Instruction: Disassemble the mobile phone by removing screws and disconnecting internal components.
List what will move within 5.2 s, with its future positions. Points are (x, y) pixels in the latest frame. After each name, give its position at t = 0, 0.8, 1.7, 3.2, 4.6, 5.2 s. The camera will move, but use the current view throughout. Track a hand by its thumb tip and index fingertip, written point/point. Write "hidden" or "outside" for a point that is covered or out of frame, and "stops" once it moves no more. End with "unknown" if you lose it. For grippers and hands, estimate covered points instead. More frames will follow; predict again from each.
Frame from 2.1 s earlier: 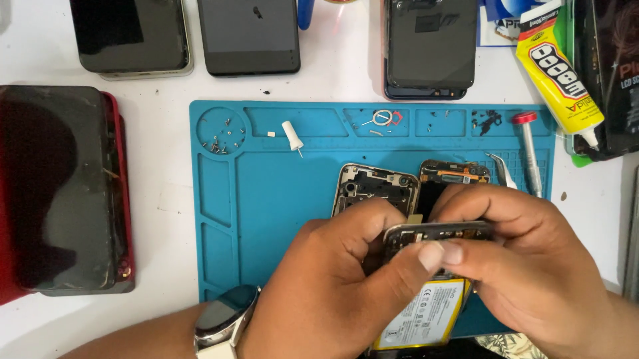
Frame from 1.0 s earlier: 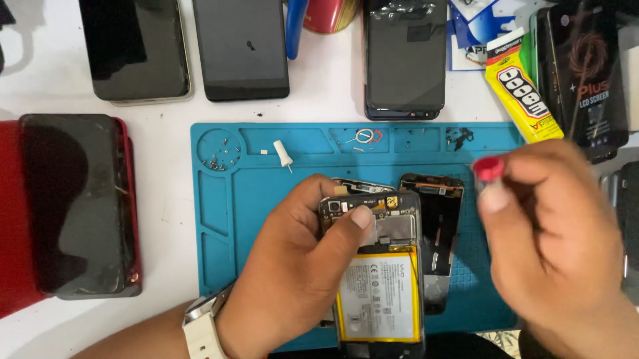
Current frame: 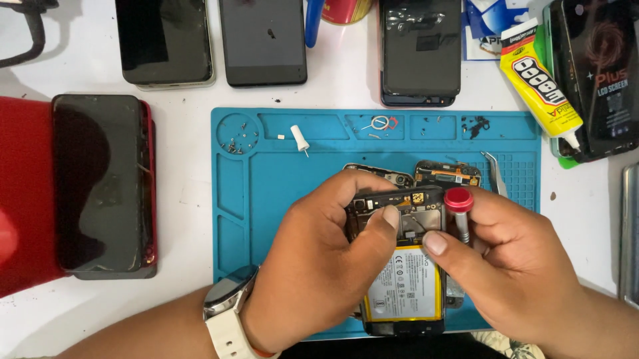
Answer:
opened phone with yellow-edged battery: (401, 259) (402, 269) (398, 243) (375, 210) (400, 246) (407, 252)
silver screwdriver with red cap: (463, 229) (465, 239) (487, 208) (485, 244) (487, 222) (497, 230)
left hand: (393, 211)/(401, 199) (410, 221)/(400, 220) (398, 209)/(416, 171) (360, 171)/(381, 139) (403, 216)/(418, 164) (413, 220)/(430, 182)
right hand: (430, 239)/(409, 211) (433, 248)/(412, 222) (470, 216)/(451, 178) (439, 264)/(453, 228) (453, 228)/(451, 215) (457, 221)/(462, 233)

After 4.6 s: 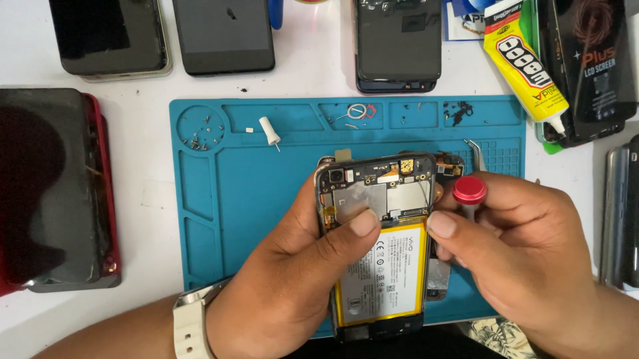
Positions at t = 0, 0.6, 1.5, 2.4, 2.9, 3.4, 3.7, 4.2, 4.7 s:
opened phone with yellow-edged battery: (377, 245) (384, 252) (387, 259) (401, 294) (398, 303) (402, 303) (402, 303) (399, 306) (401, 313)
silver screwdriver with red cap: (469, 214) (479, 224) (482, 224) (451, 231) (441, 242) (446, 242) (445, 244) (447, 251) (452, 265)
left hand: (373, 219)/(393, 158) (383, 224)/(404, 177) (388, 230)/(407, 186) (397, 247)/(397, 255) (393, 245)/(376, 259) (389, 253)/(379, 260) (391, 256)/(378, 258) (385, 259)/(371, 261) (396, 259)/(377, 268)
right hand: (434, 222)/(432, 208) (438, 215)/(444, 227) (440, 213)/(453, 246) (425, 243)/(426, 247) (411, 257)/(414, 268) (414, 259)/(418, 264) (413, 258)/(418, 266) (409, 259)/(413, 269) (414, 272)/(421, 275)

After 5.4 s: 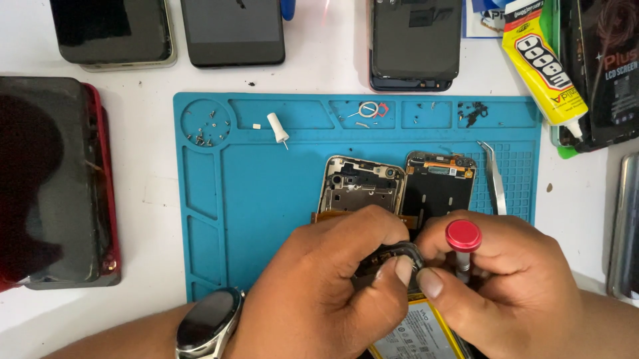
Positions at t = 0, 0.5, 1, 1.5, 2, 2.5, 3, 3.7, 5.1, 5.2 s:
opened phone with yellow-edged battery: (410, 318) (416, 302) (415, 278) (374, 234) (319, 167) (297, 142) (298, 145) (287, 145) stops
silver screwdriver with red cap: (462, 264) (471, 237) (474, 205) (598, 198) (473, 223) (540, 263) (521, 269) (471, 280) (503, 261) (493, 270)
left hand: (400, 267)/(391, 268) (415, 262)/(427, 256) (444, 309)/(446, 211) (373, 195)/(379, 182) (352, 205)/(382, 126) (325, 168)/(335, 84) (326, 169)/(339, 89) (320, 169)/(324, 90) (321, 160)/(326, 88) (321, 160)/(326, 88)
right hand: (426, 272)/(427, 273) (443, 252)/(438, 259) (456, 221)/(444, 227) outside/(634, 145) (442, 227)/(427, 203) (524, 271)/(506, 224) (492, 274)/(472, 225) (542, 318)/(446, 263) (511, 269)/(503, 251) (481, 303)/(514, 244)

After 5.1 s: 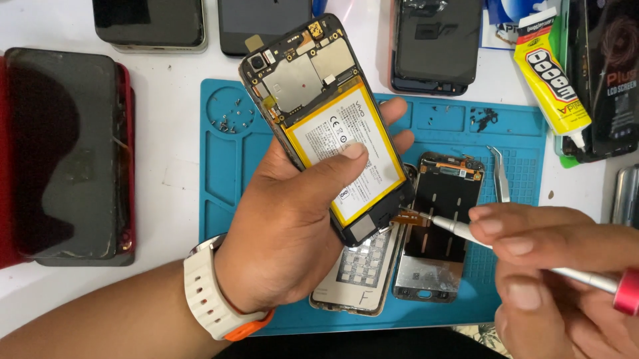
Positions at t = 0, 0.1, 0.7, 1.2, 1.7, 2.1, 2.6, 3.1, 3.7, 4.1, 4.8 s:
silver screwdriver with red cap: (521, 256) (514, 263) (523, 247) (522, 244) (510, 266) (493, 262) (481, 268) (471, 275) (473, 269) (485, 268) (481, 275)
right hand: (528, 264)/(521, 247) (501, 294)/(536, 238) (519, 236)/(511, 238) (516, 237)/(508, 236) (509, 253)/(506, 260) (491, 248)/(501, 246) (478, 277)/(483, 243) (510, 307)/(468, 256) (493, 273)/(455, 260) (494, 271)/(599, 246) (473, 282)/(487, 257)

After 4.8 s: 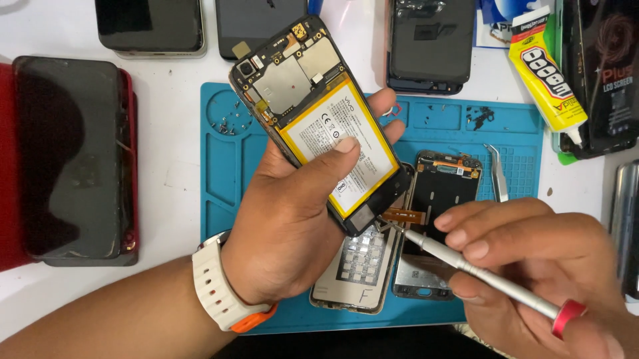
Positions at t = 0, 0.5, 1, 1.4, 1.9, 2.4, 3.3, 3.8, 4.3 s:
silver screwdriver with red cap: (474, 270) (481, 258) (485, 264) (481, 269) (497, 266) (463, 274) (446, 287) (452, 282) (443, 282)
right hand: (466, 277)/(481, 253) (484, 254)/(509, 231) (475, 291)/(478, 238) (471, 293)/(495, 244) (498, 249)/(482, 257) (464, 271)/(469, 271) (490, 331)/(424, 284) (470, 275)/(430, 273) (514, 323)/(418, 281)

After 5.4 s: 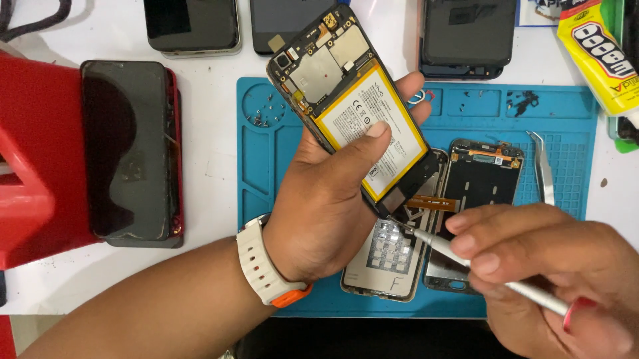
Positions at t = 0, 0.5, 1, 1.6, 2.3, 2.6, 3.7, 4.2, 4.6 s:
opened phone with yellow-edged battery: (353, 114) (354, 114) (356, 113) (350, 111) (340, 99) (347, 103) (375, 143) (374, 147) (370, 145)
silver screwdriver with red cap: (484, 270) (485, 268) (484, 276) (517, 266) (500, 213) (526, 209) (466, 268) (462, 266) (453, 273)
left hand: (383, 128)/(382, 67) (384, 129)/(384, 69) (386, 130)/(386, 70) (379, 124)/(378, 63) (369, 113)/(373, 47) (374, 116)/(386, 54) (401, 149)/(420, 101) (398, 148)/(411, 104) (396, 150)/(400, 109)
right hand: (532, 278)/(486, 265) (499, 259)/(472, 268) (467, 306)/(477, 253) (503, 258)/(506, 252) (452, 233)/(465, 215) (479, 218)/(488, 205) (456, 236)/(429, 199) (436, 242)/(433, 203) (442, 230)/(431, 201)

